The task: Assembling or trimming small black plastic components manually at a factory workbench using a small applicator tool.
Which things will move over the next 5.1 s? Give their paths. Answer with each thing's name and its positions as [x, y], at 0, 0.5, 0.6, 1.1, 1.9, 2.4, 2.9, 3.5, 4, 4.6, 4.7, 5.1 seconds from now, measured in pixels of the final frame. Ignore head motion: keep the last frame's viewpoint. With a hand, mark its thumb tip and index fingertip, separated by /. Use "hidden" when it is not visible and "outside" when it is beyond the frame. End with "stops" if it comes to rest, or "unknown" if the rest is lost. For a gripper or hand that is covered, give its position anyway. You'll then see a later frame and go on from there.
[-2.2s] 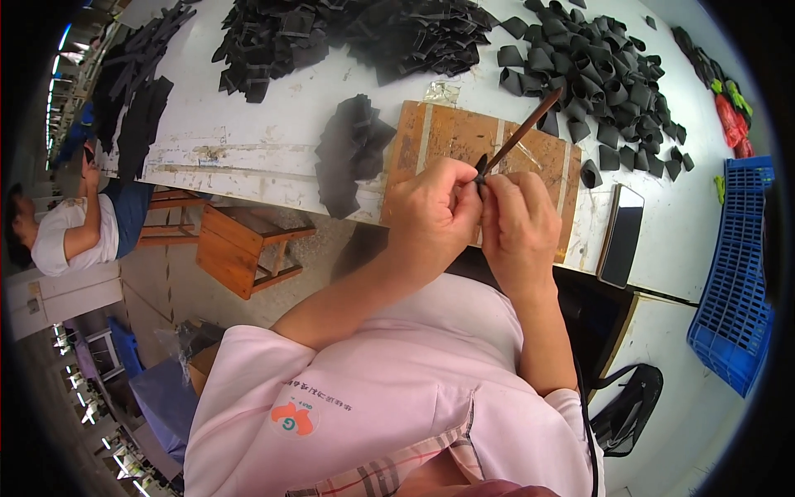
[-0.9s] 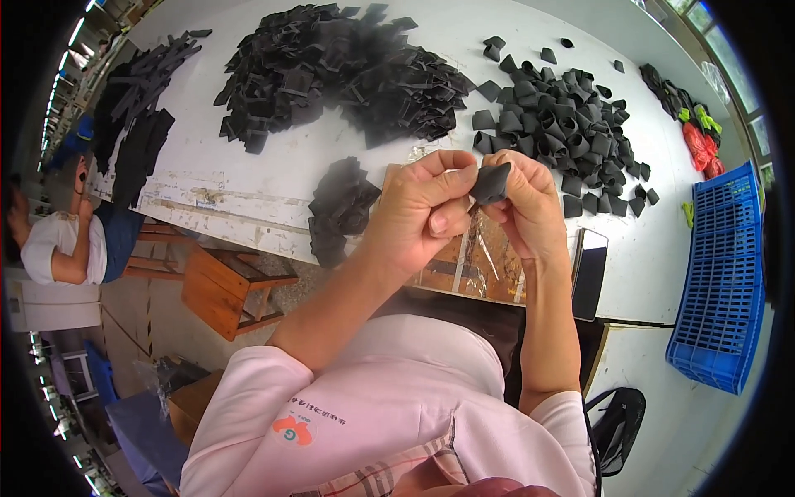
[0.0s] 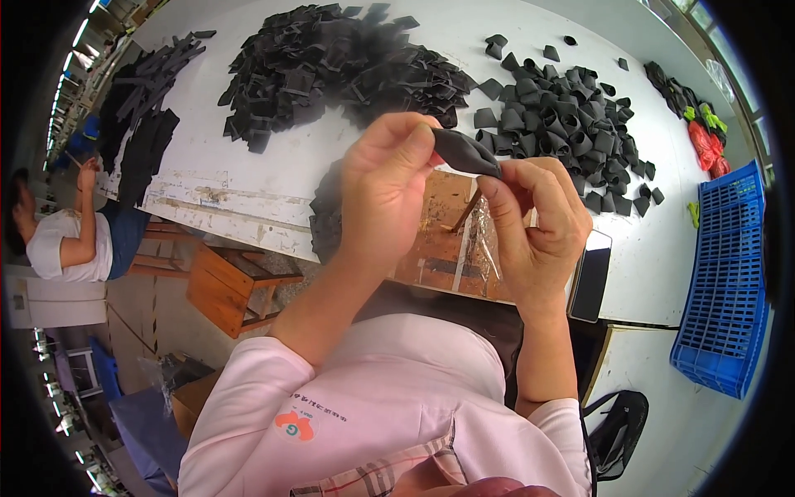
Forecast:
small black fabric sleeve: [466, 152] [476, 172] [480, 168] [474, 170] hidden hidden hidden hidden hidden hidden hidden hidden
small black fabric sleeve: hidden hidden hidden hidden hidden [327, 208] [394, 225] [437, 249] [454, 251] [451, 294] [451, 293] [456, 256]
left hand: [422, 135]/[434, 129] [446, 157]/[451, 147] [456, 154]/[462, 141] [472, 170]/[476, 165] [353, 223]/[329, 199] [339, 217]/[322, 203] [370, 210]/[375, 211] [414, 235]/[422, 219] [426, 246]/[444, 239] [448, 271]/[446, 270] [447, 272]/[445, 272] [448, 249]/[448, 252]
right hand: [482, 188]/[503, 175] [498, 187]/[505, 183] [501, 189]/[507, 186] [486, 181]/[499, 175] [567, 175]/[547, 171] [477, 227]/[467, 234] [414, 247]/[417, 235] [461, 242]/[452, 231] [476, 240]/[472, 241] [462, 274]/[467, 267] [462, 274]/[467, 267] [465, 236]/[472, 235]

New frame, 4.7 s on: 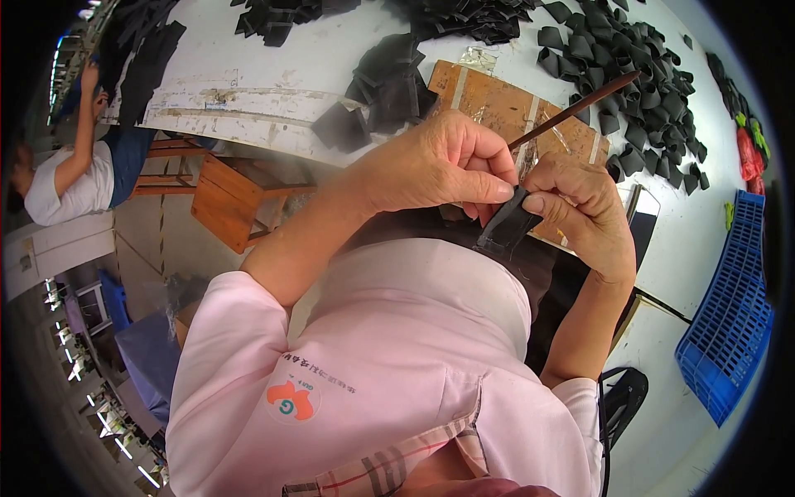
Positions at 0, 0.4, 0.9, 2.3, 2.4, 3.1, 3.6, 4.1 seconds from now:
small black fabric sleeve: [509, 224] [519, 179] [495, 170] [520, 167] [522, 153] [555, 140] [587, 93] [580, 98]
left hand: [511, 197]/[507, 197] [512, 169]/[511, 173] [478, 153]/[476, 141] [515, 168]/[514, 159] [513, 154]/[512, 145] [526, 118]/[538, 111] [547, 63]/[567, 49] [560, 73]/[563, 68]
right hand: [526, 204]/[531, 196] [531, 159]/[538, 159] [520, 173]/[522, 175] [527, 176]/[536, 164] [529, 172]/[537, 163] [582, 127]/[568, 158] [614, 61]/[603, 102] [600, 72]/[580, 104]

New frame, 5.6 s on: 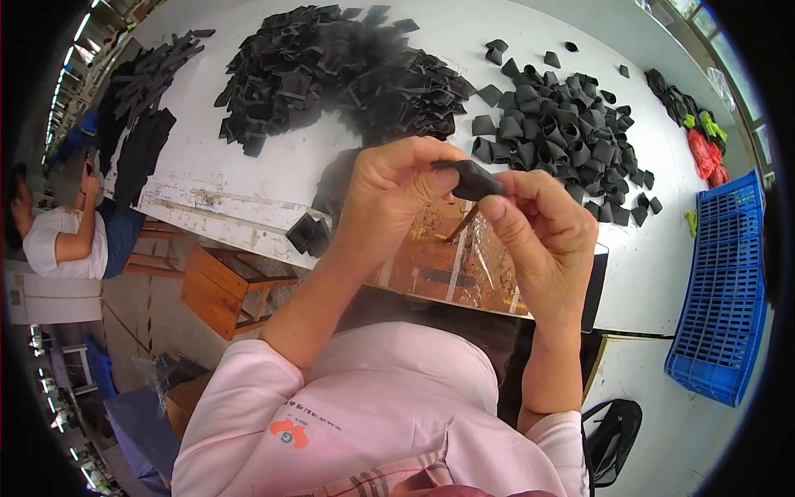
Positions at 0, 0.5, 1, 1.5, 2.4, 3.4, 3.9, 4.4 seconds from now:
small black fabric sleeve: [470, 180] [484, 190] [622, 100] hidden hidden hidden hidden hidden
small black fabric sleeve: hidden hidden hidden [380, 196] [461, 258] [472, 229] [492, 189] [492, 199]
left hand: [454, 180]/[464, 165] [474, 190]/[481, 183] [399, 194]/[395, 182] [379, 207]/[376, 206] [447, 259]/[451, 257] [449, 216]/[452, 194] [461, 179]/[467, 167] [480, 188]/[485, 145]
right hand: [486, 204]/[495, 195] [493, 206]/[497, 203] [601, 144]/[573, 140] [464, 259]/[457, 266] [469, 252]/[469, 253] [502, 208]/[492, 238] [515, 157]/[509, 195] [516, 188]/[521, 187]

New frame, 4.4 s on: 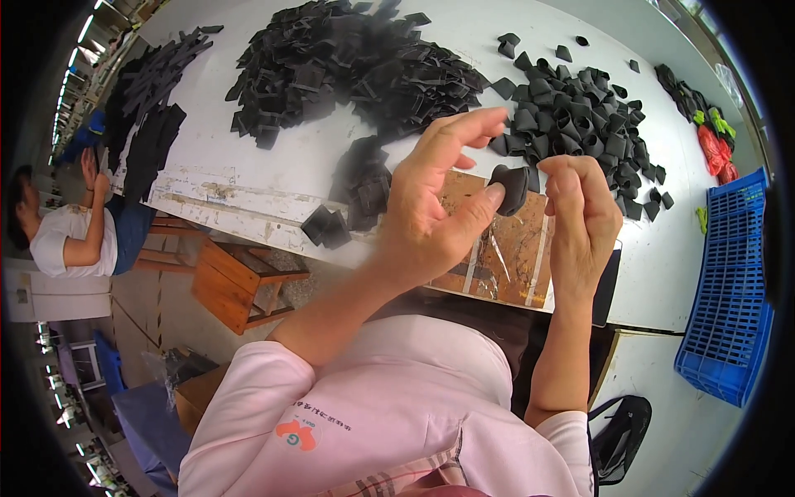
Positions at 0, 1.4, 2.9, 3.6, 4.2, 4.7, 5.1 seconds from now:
small black fabric sleeve: [512, 188] [561, 157] hidden hidden hidden hidden hidden
small black fabric sleeve: hidden hidden [472, 261] [472, 255] [481, 240] [511, 219] [493, 181]
left hand: [500, 176]/[505, 134] [467, 201]/[457, 205] [454, 262]/[454, 256] [460, 254]/[458, 252] [462, 243]/[466, 227] [480, 203]/[491, 182] [463, 161]/[482, 147]
right hand: [535, 177]/[539, 177] [579, 161]/[563, 166] [476, 239]/[477, 228] [479, 250]/[484, 245] [489, 240]/[495, 239] [542, 188]/[530, 219] [518, 151]/[508, 185]

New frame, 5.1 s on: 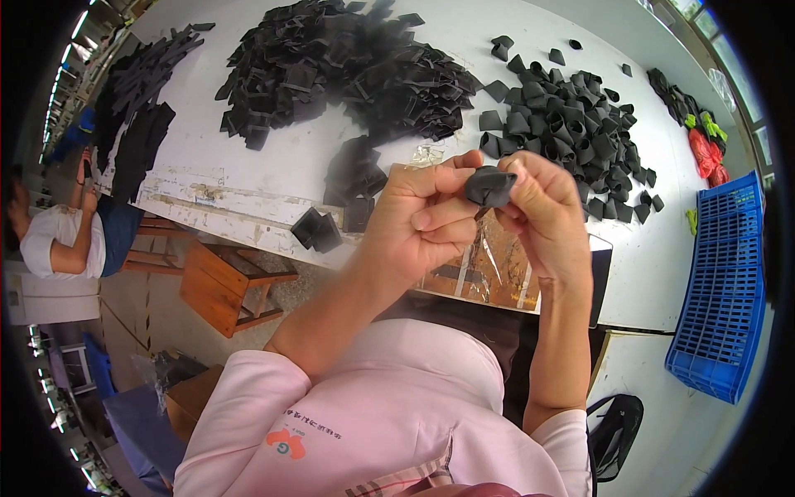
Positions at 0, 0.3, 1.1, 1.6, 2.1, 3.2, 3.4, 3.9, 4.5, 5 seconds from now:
small black fabric sleeve: [489, 188] [499, 192] [492, 177] [517, 181] hidden hidden hidden hidden hidden hidden
small black fabric sleeve: [307, 227] [307, 227] [307, 227] [307, 227] [312, 220] [430, 274] [438, 261] [463, 246] [473, 248] [498, 184]
left hand: [458, 167]/[478, 152] [479, 179]/[485, 142] [460, 169]/[467, 151] [503, 178]/[501, 173] [313, 220]/[299, 203] [413, 256]/[417, 255] [428, 255]/[428, 253] [456, 256]/[452, 251] [457, 237]/[459, 229] [468, 169]/[474, 159]
right hand: [515, 157]/[504, 191] [534, 165]/[522, 178] [513, 197]/[521, 199] [520, 197]/[525, 202] [547, 194]/[529, 192] [441, 252]/[442, 235] [440, 255]/[458, 235] [471, 260]/[476, 254] [499, 238]/[489, 256] [523, 155]/[518, 192]

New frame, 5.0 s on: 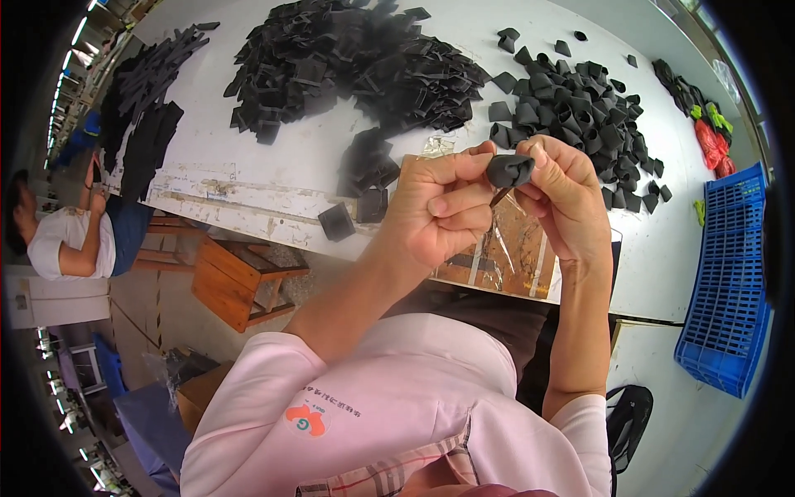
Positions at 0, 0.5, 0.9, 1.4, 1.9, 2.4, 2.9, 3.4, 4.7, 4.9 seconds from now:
small black fabric sleeve: [509, 170] [503, 182] [506, 173] [514, 184] [502, 147] [496, 166] [512, 167] [610, 89] hidden hidden
small black fabric sleeve: [335, 222] [335, 222] [335, 222] [335, 222] [335, 222] [335, 222] [335, 222] [341, 218] [479, 240] [468, 244]
left hand: [479, 157]/[485, 147] [477, 165]/[483, 153] [473, 161]/[482, 152] [506, 166]/[510, 124] [453, 126]/[469, 120] [452, 147]/[464, 141] [509, 170]/[505, 166] [338, 204]/[330, 194] [447, 221]/[446, 223] [454, 230]/[454, 234]
right hand: [533, 142]/[529, 178] [527, 152]/[518, 179] [525, 151]/[519, 185] [532, 157]/[529, 176] [505, 178]/[530, 162] [515, 184]/[527, 179] [521, 183]/[531, 182] [630, 143]/[611, 133] [472, 246]/[479, 236] [472, 253]/[476, 234]

